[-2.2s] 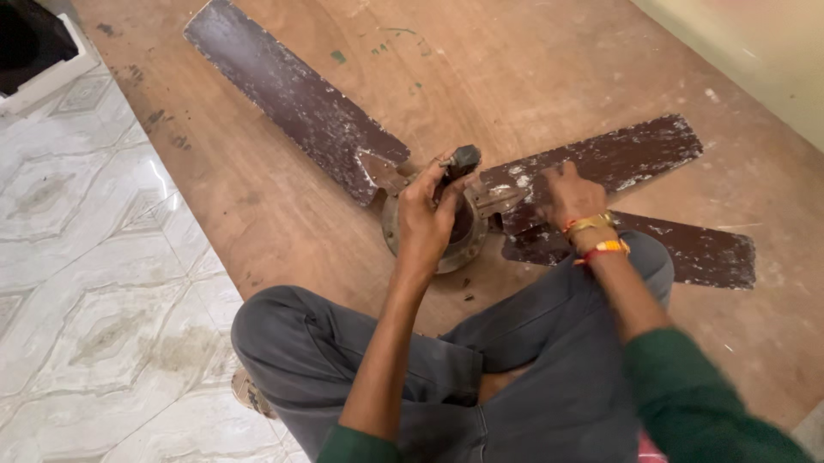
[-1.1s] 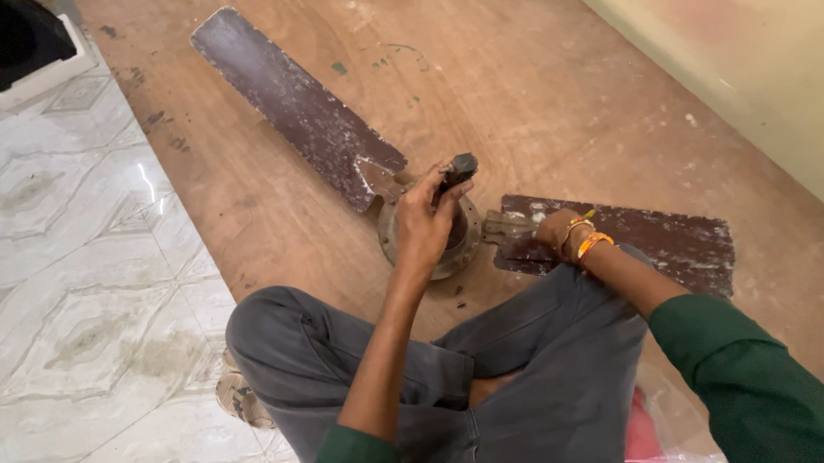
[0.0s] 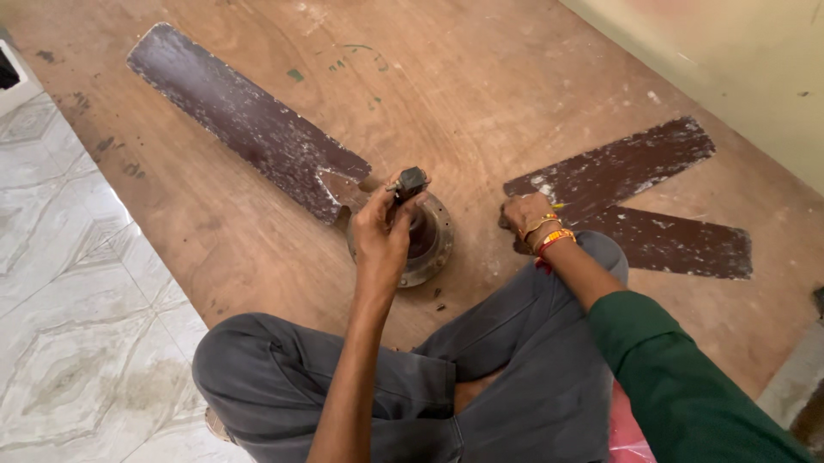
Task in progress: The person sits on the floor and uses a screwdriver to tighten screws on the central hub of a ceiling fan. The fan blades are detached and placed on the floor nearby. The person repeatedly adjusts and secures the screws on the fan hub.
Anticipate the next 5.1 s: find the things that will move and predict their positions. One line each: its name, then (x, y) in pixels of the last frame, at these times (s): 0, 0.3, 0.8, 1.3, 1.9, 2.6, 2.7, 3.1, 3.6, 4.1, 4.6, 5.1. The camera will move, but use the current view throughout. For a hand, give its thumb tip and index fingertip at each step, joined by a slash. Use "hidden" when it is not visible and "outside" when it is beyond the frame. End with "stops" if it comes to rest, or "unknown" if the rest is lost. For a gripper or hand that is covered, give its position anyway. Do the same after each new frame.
yellow screwdriver: (558, 206) (567, 203) hidden hidden (446, 287) (486, 251) (487, 250) (493, 249) (496, 244) (485, 258) (487, 248) (475, 227)
small dark screw: (436, 293) (436, 293) (436, 293) hidden hidden hidden hidden (457, 224) (462, 225) (457, 232) (457, 227) (452, 223)
right hand: (526, 232)/(521, 228) (532, 223)/(528, 220) (450, 291)/(442, 285) (448, 304)/(442, 301) (431, 299)/(434, 291) (459, 232)/(462, 234) (459, 230)/(463, 229) (467, 225)/(465, 209) (473, 219)/(470, 219) (466, 232)/(465, 228) (463, 227)/(462, 236) (458, 223)/(459, 217)

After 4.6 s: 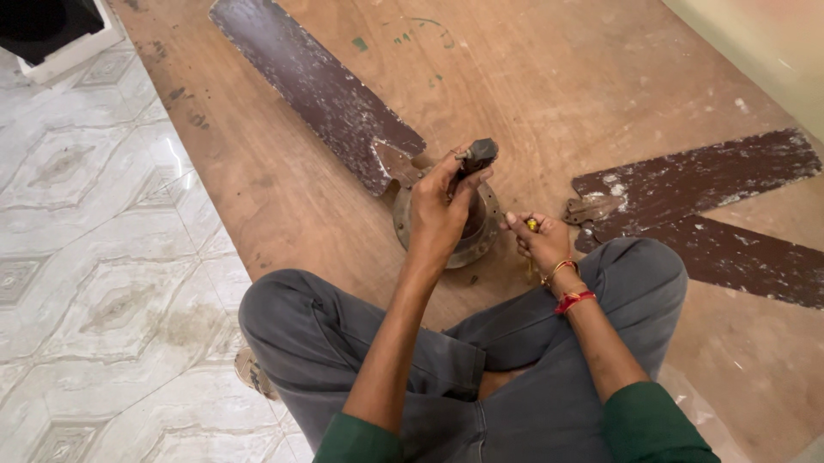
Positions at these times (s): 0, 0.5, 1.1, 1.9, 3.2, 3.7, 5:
yellow screwdriver: (530, 240) (520, 217) hidden hidden hidden (522, 218) hidden
right hand: (509, 216)/(506, 225) (504, 211)/(506, 206) (508, 221)/(500, 210) (501, 217)/(502, 212) (492, 205)/(507, 212) (500, 214)/(505, 201) (493, 209)/(510, 211)

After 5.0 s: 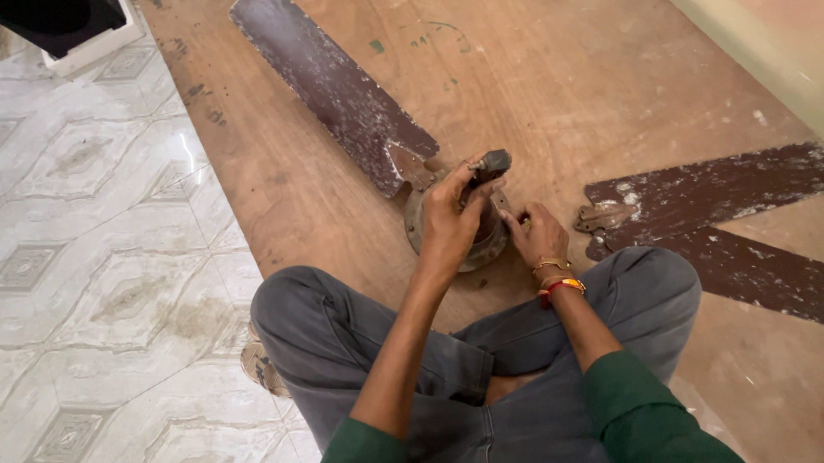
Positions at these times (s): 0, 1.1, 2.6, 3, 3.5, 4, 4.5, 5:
left hand: (489, 188)/(488, 155) (491, 186)/(488, 155) (463, 179)/(459, 149) (466, 180)/(467, 149) (466, 176)/(470, 145) (474, 188)/(477, 156) (481, 198)/(486, 164) (480, 195)/(487, 160)
right hand: (503, 214)/(520, 216) (503, 215)/(518, 216) (510, 220)/(511, 207) (506, 218)/(504, 211) (501, 219)/(507, 207) (498, 220)/(513, 214) (499, 224)/(511, 218) (490, 288)/(480, 285)

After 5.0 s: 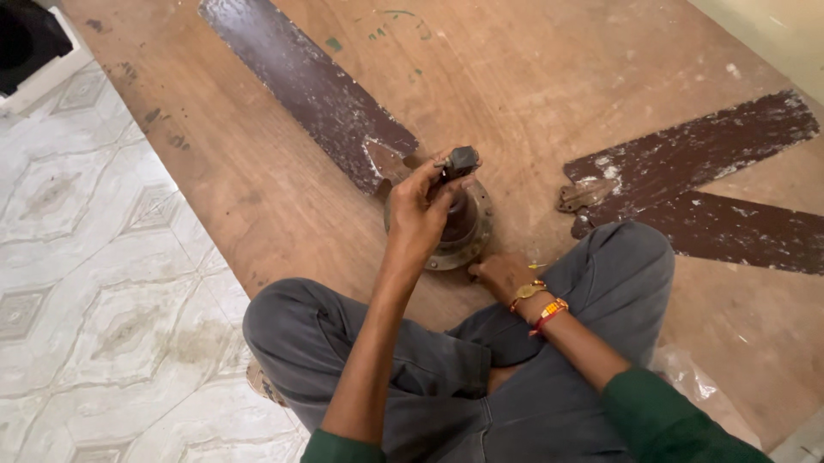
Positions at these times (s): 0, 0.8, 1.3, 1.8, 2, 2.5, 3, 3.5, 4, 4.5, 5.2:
yellow screwdriver: (533, 265) (501, 227) (501, 190) (492, 196) (494, 196) (494, 196) (496, 194) (499, 202) hidden hidden hidden
small dark screw: (472, 277) (477, 227) (481, 193) (479, 195) (479, 195) (479, 195) (479, 195) (479, 195) hidden hidden hidden
right hand: (482, 275)/(472, 273) (487, 231)/(484, 228) (483, 197)/(485, 187) (485, 199)/(483, 191) (483, 199)/(481, 193) (488, 198)/(475, 190) (474, 198)/(482, 191) (484, 199)/(484, 191) (488, 201)/(485, 193) (483, 193)/(483, 186) (485, 195)/(491, 190)

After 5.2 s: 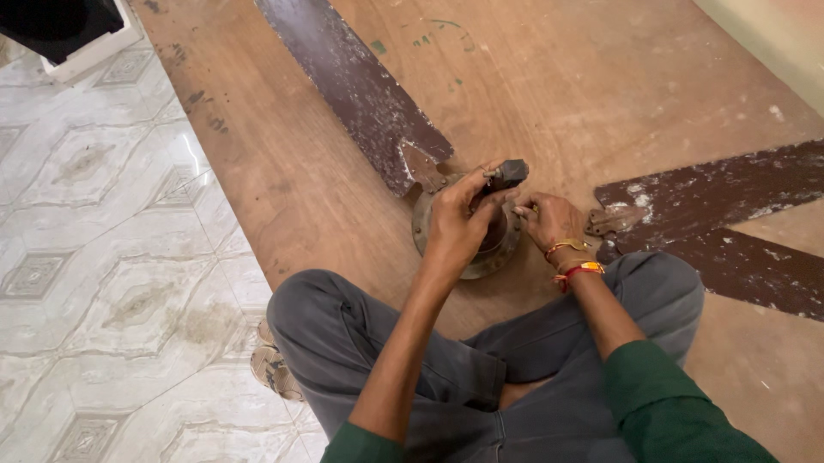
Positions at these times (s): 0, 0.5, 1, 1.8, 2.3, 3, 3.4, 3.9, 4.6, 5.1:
yellow screwdriver: hidden hidden hidden hidden hidden hidden hidden hidden (546, 255) (541, 204)
right hand: (517, 211)/(524, 207) (526, 214)/(515, 201) (528, 213)/(517, 202) (514, 210)/(523, 208) (520, 209)/(530, 216) (517, 214)/(516, 207) (513, 210)/(512, 208) (509, 209)/(518, 212) (565, 236)/(564, 229) (546, 198)/(558, 187)

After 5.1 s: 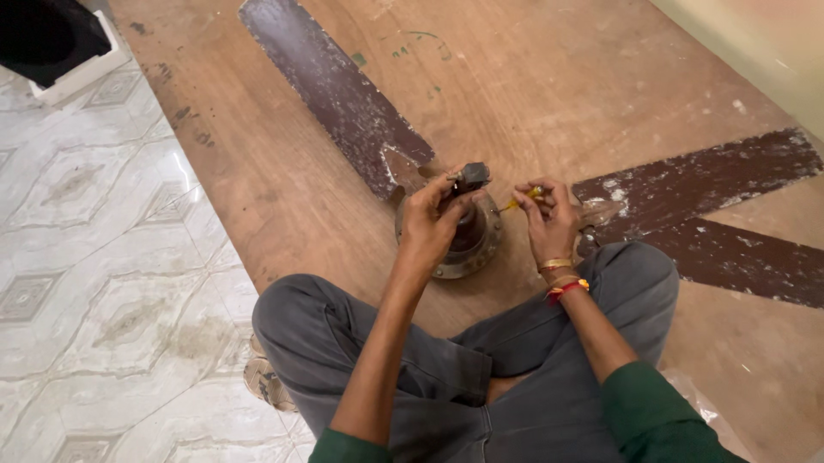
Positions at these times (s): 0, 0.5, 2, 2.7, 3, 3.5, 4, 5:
yellow screwdriver: (519, 201) (515, 195) (505, 197) (499, 196) (494, 200) (502, 198) stops
right hand: (523, 195)/(534, 183) (514, 191)/(524, 181) (506, 192)/(511, 160) (494, 194)/(498, 170) (499, 198)/(496, 169) (511, 191)/(503, 171) (494, 190)/(511, 173) (504, 190)/(506, 160)

